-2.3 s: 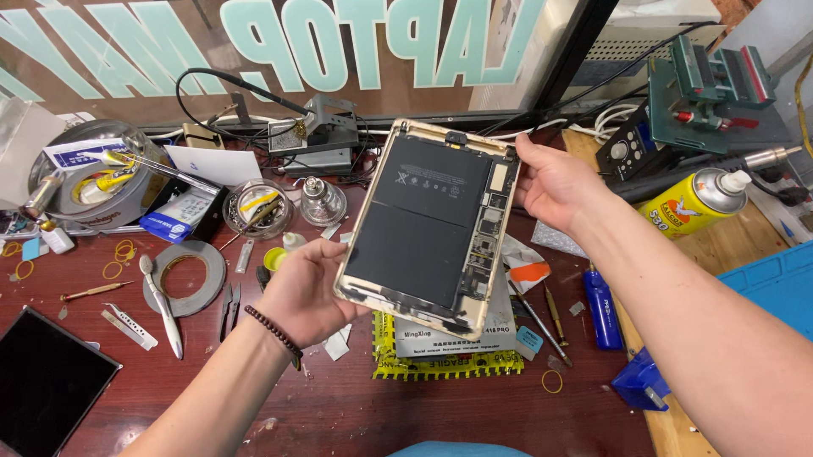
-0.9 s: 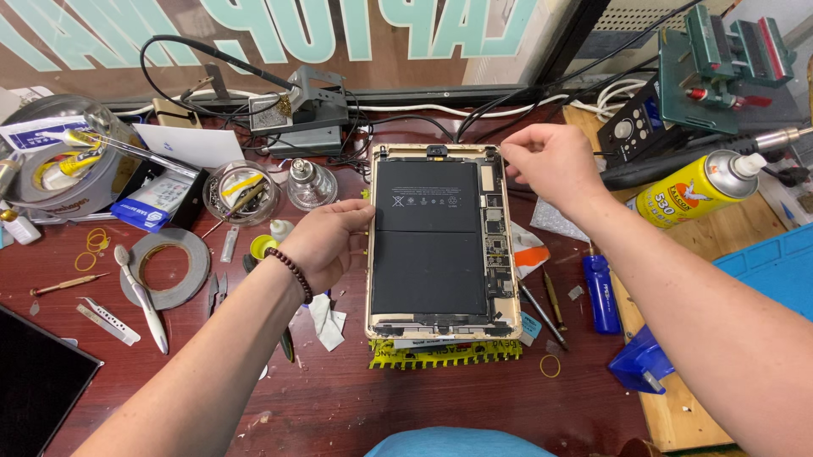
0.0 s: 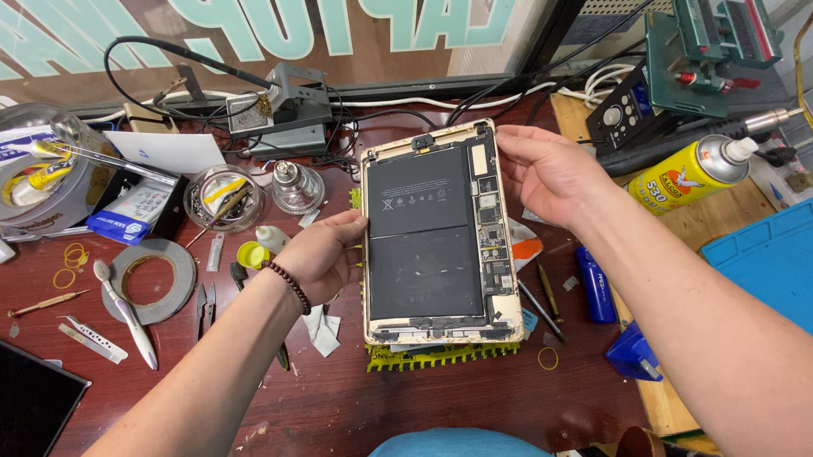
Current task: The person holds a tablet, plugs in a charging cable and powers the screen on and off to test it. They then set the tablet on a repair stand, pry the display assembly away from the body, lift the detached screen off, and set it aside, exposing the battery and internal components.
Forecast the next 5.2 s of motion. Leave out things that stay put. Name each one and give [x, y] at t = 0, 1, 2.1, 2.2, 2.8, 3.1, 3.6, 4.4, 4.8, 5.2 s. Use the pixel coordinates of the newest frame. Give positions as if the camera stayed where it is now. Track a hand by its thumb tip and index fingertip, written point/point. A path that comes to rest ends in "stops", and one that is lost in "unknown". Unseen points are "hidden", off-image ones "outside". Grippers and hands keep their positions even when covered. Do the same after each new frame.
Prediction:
right hand: [503, 137]/[494, 129] [503, 134]/[490, 128] [493, 153]/[490, 144] [492, 153]/[487, 144] [493, 152]/[491, 142] [492, 152]/[487, 143] [490, 151]/[486, 142] [492, 150]/[489, 142] [486, 145]/[487, 143] [499, 151]/[492, 146]

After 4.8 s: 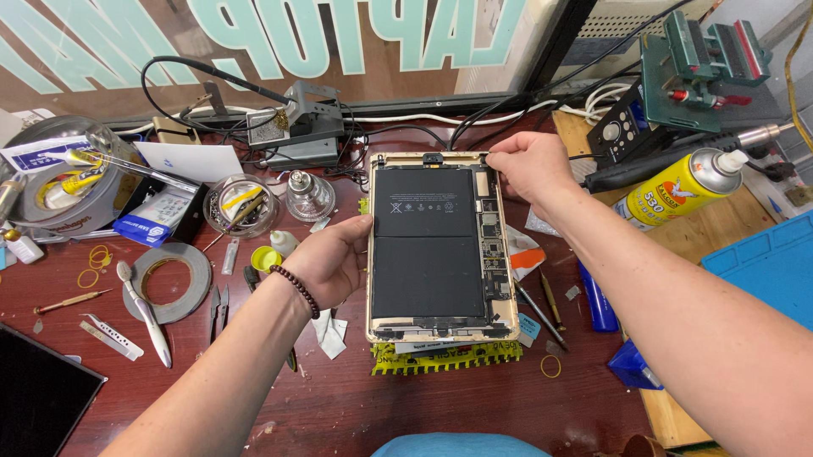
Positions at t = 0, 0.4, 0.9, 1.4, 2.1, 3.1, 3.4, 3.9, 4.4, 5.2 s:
left hand: [367, 217]/[390, 223] [368, 217]/[391, 223] [365, 211]/[391, 207] [367, 217]/[393, 216] [371, 225]/[393, 224] [371, 225]/[390, 226] [370, 222]/[389, 224] [369, 218]/[391, 222] [371, 222]/[388, 223] [352, 214]/[363, 217]
right hand: [488, 159]/[488, 157] [499, 164]/[493, 160] [501, 163]/[496, 158] [497, 160]/[495, 154] [486, 164]/[480, 161] [481, 156]/[492, 151] [481, 159]/[490, 151] [480, 157]/[485, 146] [482, 158]/[491, 149] [480, 145]/[475, 138]

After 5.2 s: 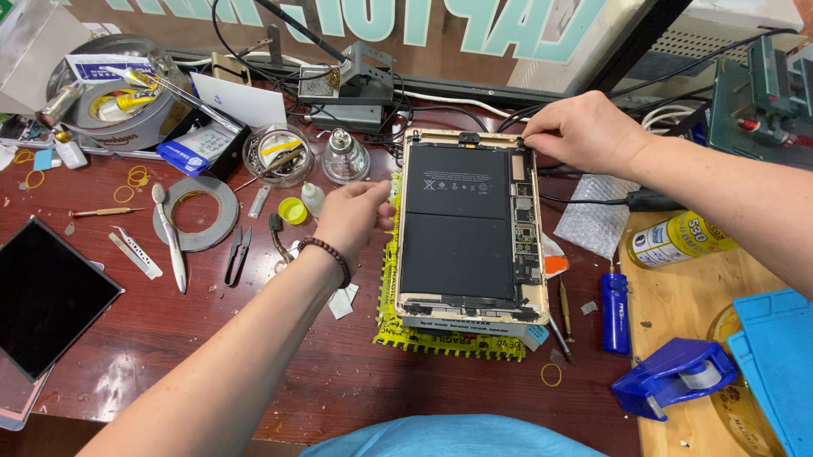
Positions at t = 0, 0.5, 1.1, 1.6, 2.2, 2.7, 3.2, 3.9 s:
left hand: [388, 186]/[397, 192] [479, 165]/[484, 166] [503, 169]/[519, 156] [504, 168]/[517, 153] [504, 167]/[518, 155] [507, 165]/[521, 152] [446, 173]/[444, 176] [406, 203]/[399, 191]
right hand: [531, 142]/[526, 134] [527, 152]/[526, 141] [526, 146]/[522, 145] [526, 143]/[523, 143] [527, 144]/[522, 143] [528, 143]/[522, 140] [556, 167]/[549, 176] [556, 198]/[558, 184]

